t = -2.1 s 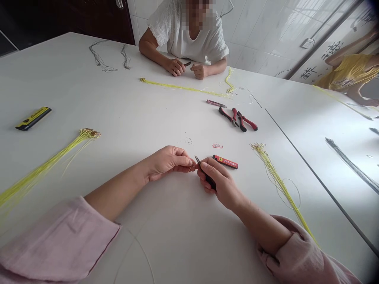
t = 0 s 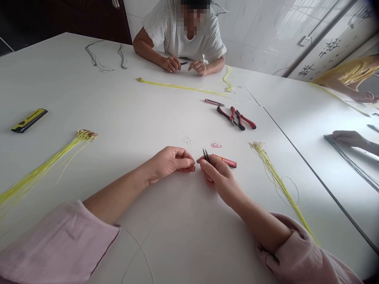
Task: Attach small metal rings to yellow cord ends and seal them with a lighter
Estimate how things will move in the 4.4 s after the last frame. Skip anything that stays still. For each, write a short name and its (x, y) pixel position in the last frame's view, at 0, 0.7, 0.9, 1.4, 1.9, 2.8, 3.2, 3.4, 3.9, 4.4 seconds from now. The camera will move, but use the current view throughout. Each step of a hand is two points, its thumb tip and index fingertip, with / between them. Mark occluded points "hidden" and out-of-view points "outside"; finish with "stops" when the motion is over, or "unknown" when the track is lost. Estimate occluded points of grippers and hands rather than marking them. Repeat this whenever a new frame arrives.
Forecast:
black thread snips: (208, 162) (201, 176) (201, 176) (200, 176) (200, 176) (200, 175) (199, 175) (200, 175) (200, 176) (219, 157)
right hand: (203, 160)/(201, 168) (199, 164)/(195, 175) (197, 165)/(196, 176) (197, 165)/(196, 176) (197, 165)/(198, 177) (196, 165)/(196, 177) (196, 164)/(196, 176) (197, 164)/(196, 176) (197, 164)/(195, 176) (217, 147)/(210, 150)

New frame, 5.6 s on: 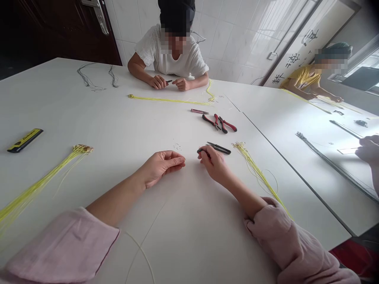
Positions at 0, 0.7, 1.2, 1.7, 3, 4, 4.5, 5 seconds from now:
red lighter: (204, 153) (194, 160) (196, 160) (198, 157) (196, 167) stops
yellow cord with metal ring: (140, 247) (153, 228) (141, 245) stops
left hand: (185, 159)/(184, 160) (188, 162)/(186, 164) (187, 161)/(187, 164) (185, 163)/(184, 165) (189, 164)/(184, 171) stops
right hand: (202, 153)/(198, 155) (188, 164)/(191, 165) (189, 163)/(191, 164) (191, 159)/(195, 165) (195, 158)/(197, 171) stops

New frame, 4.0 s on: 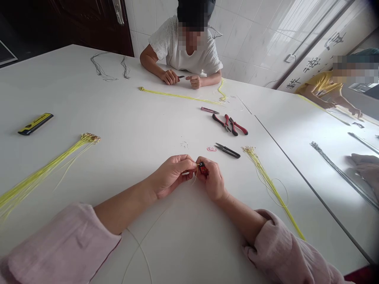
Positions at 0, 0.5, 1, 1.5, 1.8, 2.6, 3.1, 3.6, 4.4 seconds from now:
red lighter: (203, 169) (203, 169) (202, 169) (204, 163) (209, 159) (210, 158) (211, 157) (207, 158) (205, 159)
left hand: (197, 165)/(192, 171) (197, 164)/(191, 171) (196, 165)/(190, 171) (196, 162)/(190, 168) (193, 158)/(189, 164) (196, 157)/(195, 163) (197, 161)/(193, 167) (196, 159)/(194, 164) (198, 163)/(196, 170)
right hand: (204, 161)/(205, 175) (202, 161)/(204, 175) (203, 162)/(206, 174) (207, 153)/(199, 169) (198, 159)/(194, 159) (200, 156)/(201, 164) (201, 155)/(203, 163) (198, 162)/(201, 167) (198, 165)/(203, 170)

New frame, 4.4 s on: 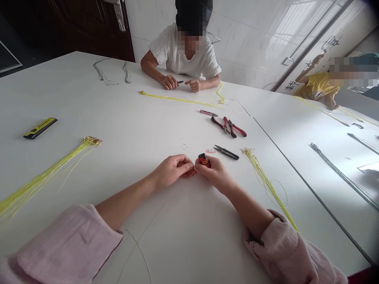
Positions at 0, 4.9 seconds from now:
red lighter: (204, 161) (257, 141)
right hand: (197, 167)/(202, 172) (253, 147)/(255, 149)

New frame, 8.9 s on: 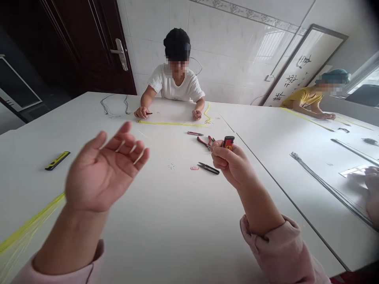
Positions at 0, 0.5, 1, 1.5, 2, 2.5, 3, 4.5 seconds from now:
red lighter: (228, 144) (195, 156) (190, 161) (189, 162) (188, 167) (182, 173) (186, 166) (187, 165)
yellow cord with metal ring: (192, 154) (169, 171) (176, 167) (173, 168) (173, 170) (172, 175) (176, 170) (172, 168)
left hand: (114, 134)/(134, 127) (167, 169)/(170, 167) (174, 164)/(176, 173) (171, 167)/(171, 173) (170, 169)/(169, 176) (170, 176)/(167, 182) (178, 177)/(174, 176) (170, 172)/(165, 178)
right hand: (213, 149)/(218, 153) (185, 161)/(187, 163) (178, 164)/(183, 168) (178, 166)/(181, 171) (178, 171)/(179, 174) (178, 178)/(177, 180) (181, 171)/(183, 173) (176, 168)/(178, 172)

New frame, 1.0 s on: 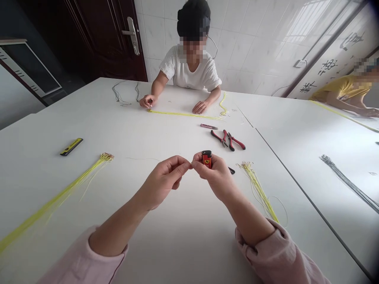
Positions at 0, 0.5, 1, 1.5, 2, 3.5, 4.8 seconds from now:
red lighter: (207, 160) (205, 161) (203, 166) (196, 172) (202, 165) stops
yellow cord with metal ring: (190, 166) (187, 166) (187, 168) (185, 173) (189, 168) (185, 167) (185, 166)
left hand: (189, 163)/(190, 172) (185, 165)/(184, 171) (184, 168)/(182, 175) (183, 174)/(179, 181) (192, 177)/(186, 175) (183, 170)/(178, 177) (184, 169)/(178, 177)
right hand: (193, 163)/(198, 168) (192, 164)/(196, 171) (193, 170)/(193, 174) (191, 177)/(190, 179) (195, 170)/(197, 172) (190, 167)/(192, 172) (189, 166)/(190, 170)

